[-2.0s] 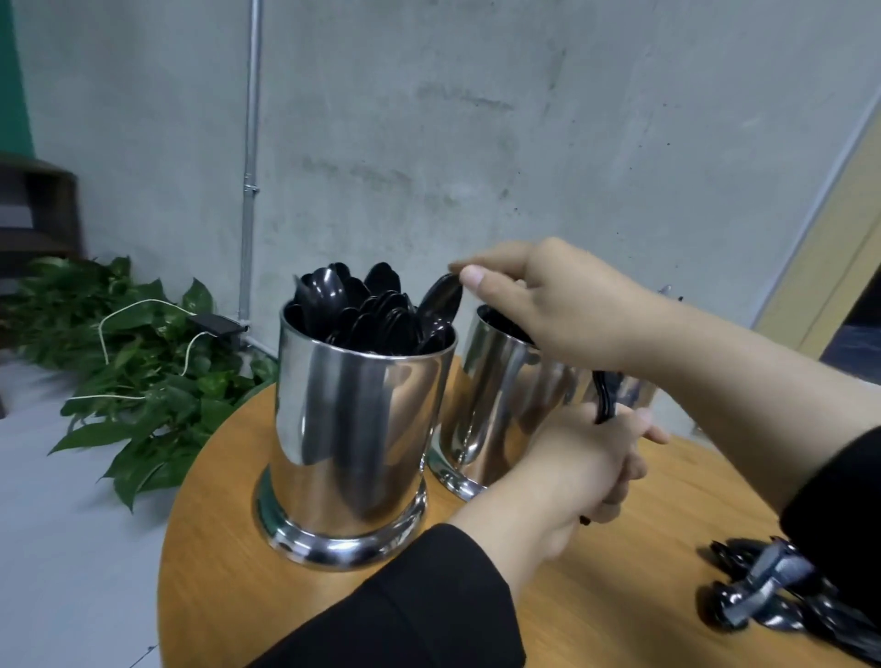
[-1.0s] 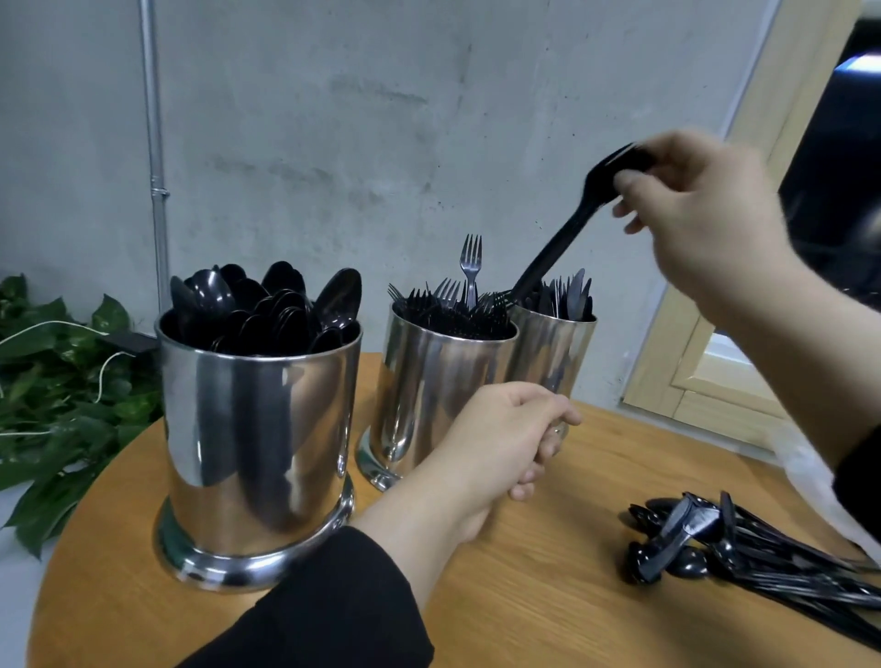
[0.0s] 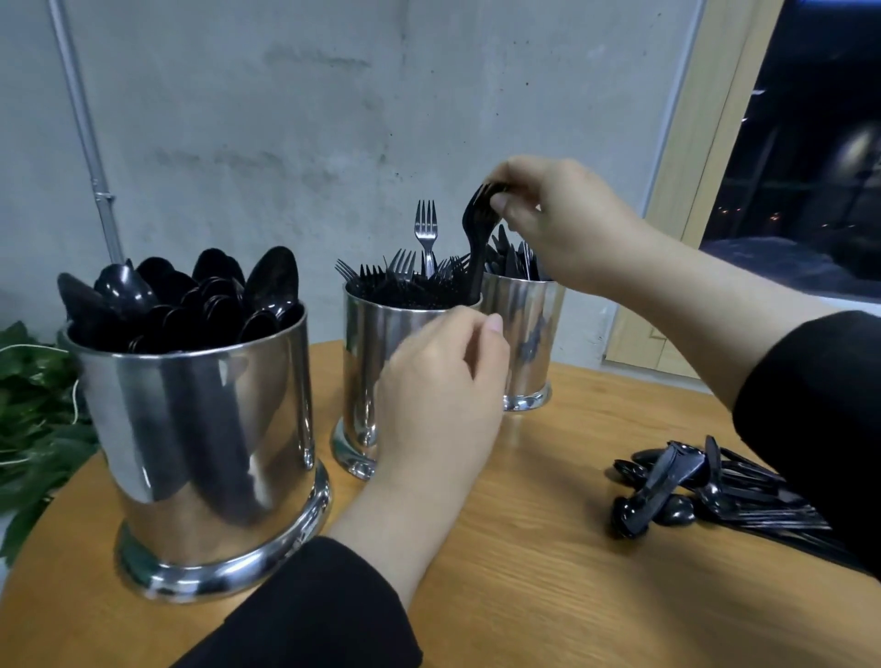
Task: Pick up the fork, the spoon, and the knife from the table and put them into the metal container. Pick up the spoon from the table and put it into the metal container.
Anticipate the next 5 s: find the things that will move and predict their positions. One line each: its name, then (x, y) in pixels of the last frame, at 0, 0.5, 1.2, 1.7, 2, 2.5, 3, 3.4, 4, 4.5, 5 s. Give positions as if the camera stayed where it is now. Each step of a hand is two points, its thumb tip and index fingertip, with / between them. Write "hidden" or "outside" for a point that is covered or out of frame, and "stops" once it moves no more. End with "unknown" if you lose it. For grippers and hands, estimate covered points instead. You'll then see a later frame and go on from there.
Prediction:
bunch of black plastic forks: (478, 241) (462, 208) (446, 200) (428, 253) stops
bunch of black plastic spoons: hidden hidden hidden hidden hidden (631, 508) (657, 481) (653, 469) (680, 415) (679, 442) (672, 424)
black plastic knife: (663, 489) (663, 489) (663, 489) (663, 489) (663, 489) (663, 489) (707, 460) (750, 596) stops
left hand: (484, 315)/(493, 348) (421, 309)/(436, 293) (413, 306)/(427, 285) (411, 305)/(425, 282) (462, 309)/(468, 287) (660, 524)/(613, 507) (633, 468)/(620, 492) (630, 444)/(640, 451) (685, 417)/(710, 441) (692, 452)/(689, 470) (691, 434)/(706, 457)
right hand: (500, 195)/(483, 199) (501, 139)/(481, 142) (484, 127)/(464, 133) (445, 217)/(425, 228) (573, 251)/(548, 242) (700, 531)/(667, 482) (711, 517)/(726, 511) (710, 505)/(697, 445) (764, 477)/(727, 492) (792, 591)/(733, 551) (868, 493)/(875, 503)

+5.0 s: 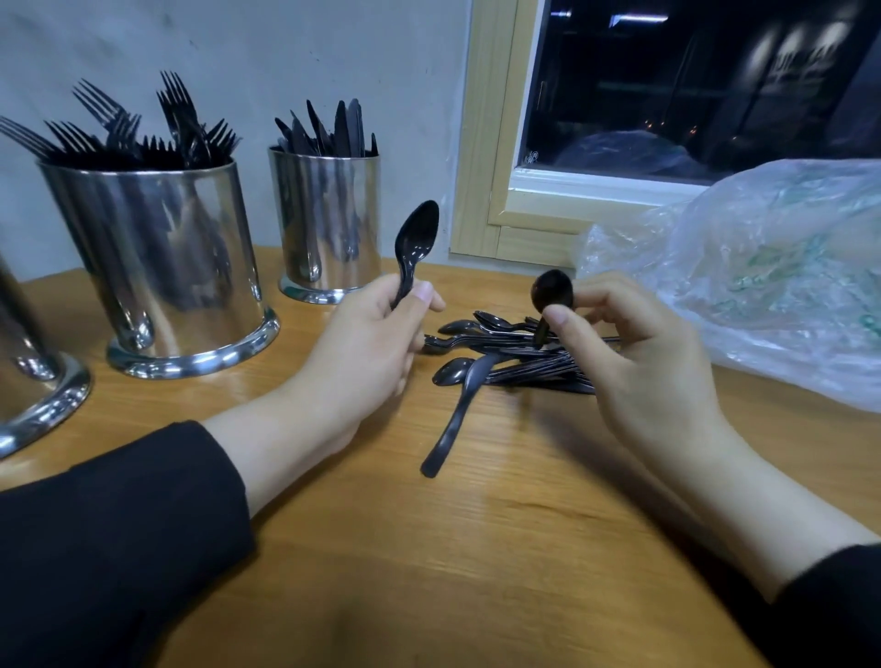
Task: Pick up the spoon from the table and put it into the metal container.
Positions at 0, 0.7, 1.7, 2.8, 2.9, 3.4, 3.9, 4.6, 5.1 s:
bunch of black plastic spoons: (407, 275) (424, 274) (357, 273) (419, 318) (416, 320) (380, 283) (392, 288) (362, 287) (362, 277)
left hand: (423, 283)/(443, 305) (448, 287)/(455, 305) (386, 276)/(370, 300) (427, 293)/(444, 325) (426, 295)/(446, 329) (395, 278)/(418, 304) (413, 289)/(416, 316) (407, 275)/(404, 302) (393, 260)/(399, 305)
right hand: (550, 312)/(547, 319) (508, 264)/(505, 294) (471, 310)/(468, 305) (432, 297)/(432, 331) (430, 296)/(435, 340) (544, 294)/(538, 296) (527, 329)/(521, 327) (454, 294)/(438, 300) (471, 299)/(464, 307)

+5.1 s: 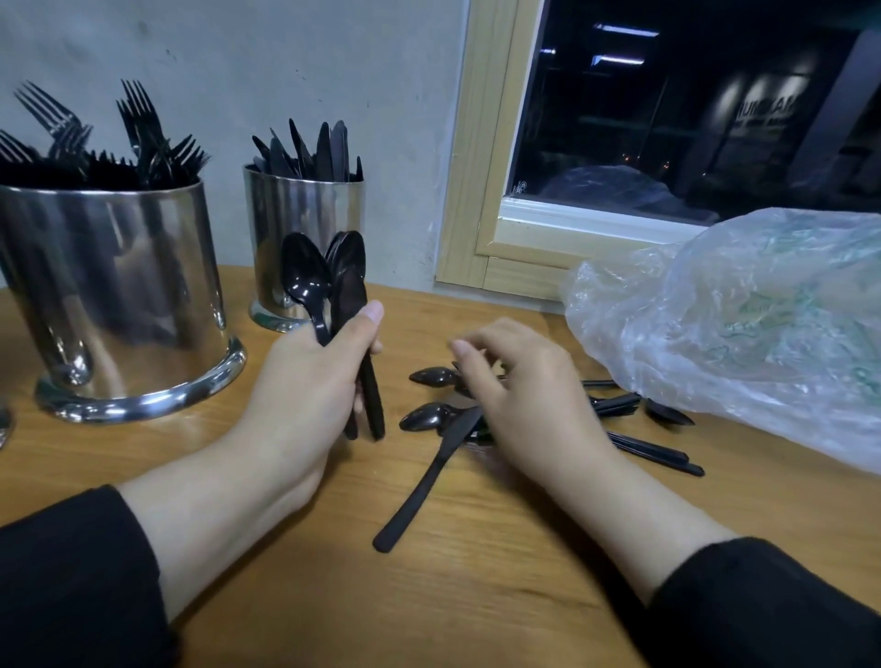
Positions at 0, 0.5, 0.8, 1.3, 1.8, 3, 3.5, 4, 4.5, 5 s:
bunch of black plastic spoons: (339, 317) (378, 335) (380, 333) (358, 318) (346, 312) (329, 298) (346, 313) (366, 322) (423, 328) (444, 346)
left hand: (374, 299)/(379, 349) (414, 345)/(404, 398) (422, 346)/(406, 399) (409, 332)/(379, 377) (392, 318)/(385, 358) (382, 303)/(386, 349) (392, 320)/(390, 365) (414, 336)/(416, 382) (469, 333)/(483, 376) (488, 371)/(505, 372)
right hand: (459, 343)/(451, 350) (596, 414)/(557, 395) (573, 422)/(547, 398) (464, 400)/(452, 381) (413, 415)/(396, 406) (465, 339)/(459, 345) (474, 402)/(493, 404) (507, 437)/(500, 432) (552, 361)/(535, 356) (708, 367)/(694, 358)

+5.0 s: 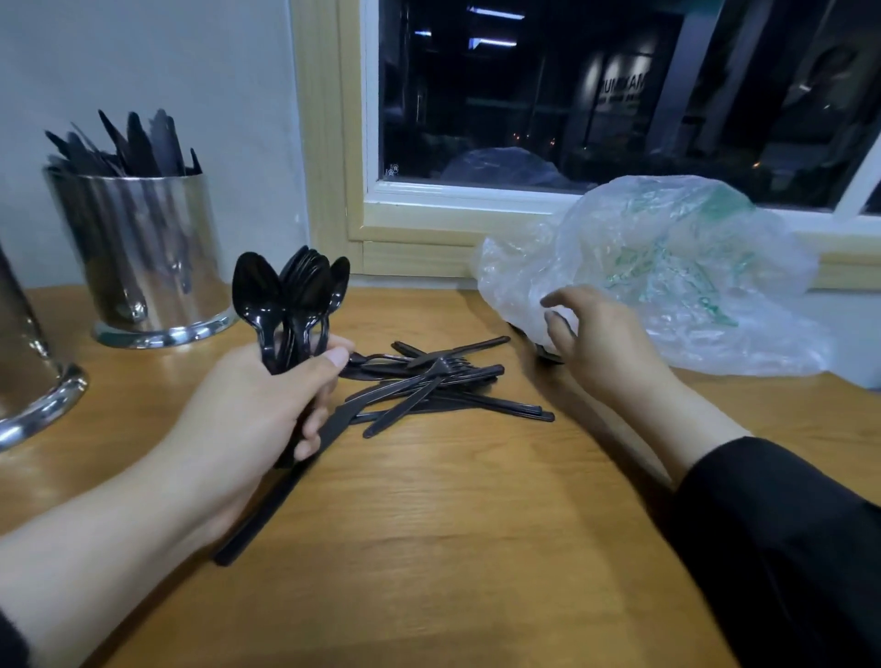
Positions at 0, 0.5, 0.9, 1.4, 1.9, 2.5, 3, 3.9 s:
bunch of black plastic spoons: (289, 331) (282, 335) (280, 335) (256, 310) (208, 297) (229, 316) (221, 311) (164, 290)
left hand: (339, 348)/(356, 346) (332, 352)/(347, 360) (333, 342)/(327, 394) (299, 321)/(321, 352) (270, 311)/(243, 349) (278, 334)/(253, 357) (274, 312)/(296, 325) (218, 291)/(238, 339)
right hand: (550, 314)/(541, 308) (554, 360)/(546, 352) (576, 314)/(574, 324) (436, 292)/(448, 323) (356, 260)/(372, 297) (365, 355)/(368, 356) (278, 299)/(289, 313) (303, 277)/(294, 277)

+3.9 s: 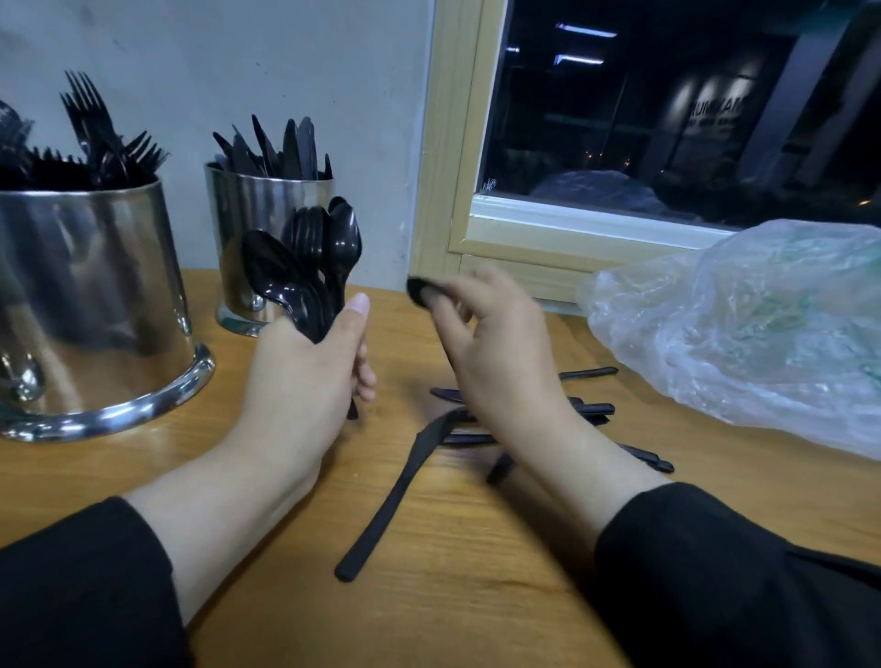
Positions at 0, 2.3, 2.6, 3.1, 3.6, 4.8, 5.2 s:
bunch of black plastic spoons: (312, 292) (425, 369) (428, 375) (429, 375) (445, 347) hidden outside
left hand: (358, 297)/(369, 346) (421, 335)/(437, 385) (391, 305)/(412, 335) (422, 324)/(436, 413) (458, 405)/(452, 386) unknown
right hand: (435, 291)/(424, 289) (429, 283)/(432, 265) (429, 287)/(431, 264) (420, 293)/(430, 257) (454, 259)/(455, 288) unknown

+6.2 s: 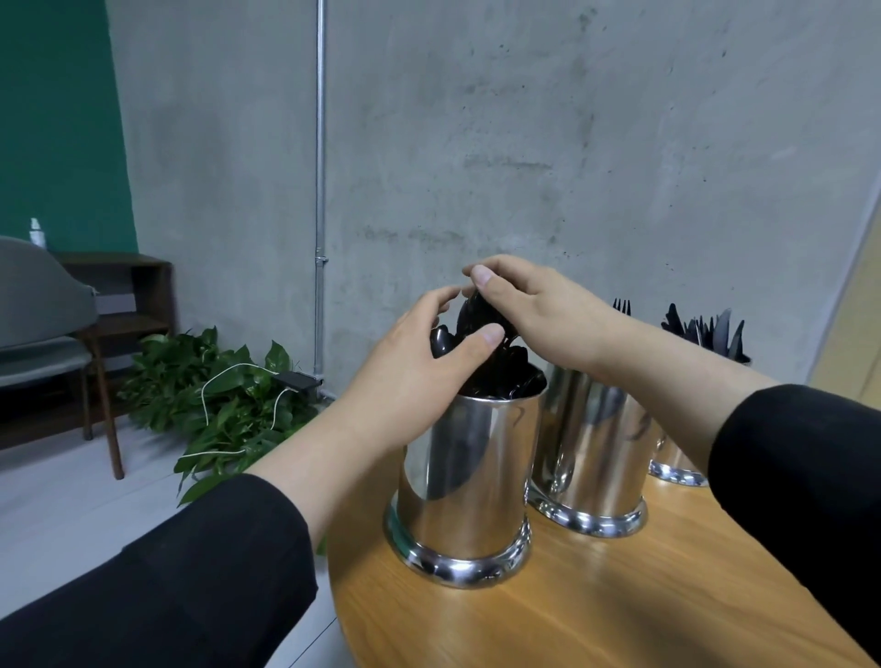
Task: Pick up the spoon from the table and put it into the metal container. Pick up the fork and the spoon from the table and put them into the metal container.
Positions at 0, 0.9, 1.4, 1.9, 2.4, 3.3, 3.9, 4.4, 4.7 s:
bunch of black plastic spoons: (483, 324) (504, 324) (504, 324) hidden hidden hidden hidden hidden hidden
left hand: (495, 322)/(463, 277) (500, 312)/(467, 265) (765, 382)/(749, 369) outside outside outside outside outside outside
right hand: (474, 267)/(460, 280) (534, 250)/(517, 282) (876, 416)/(819, 430) outside outside outside outside outside outside

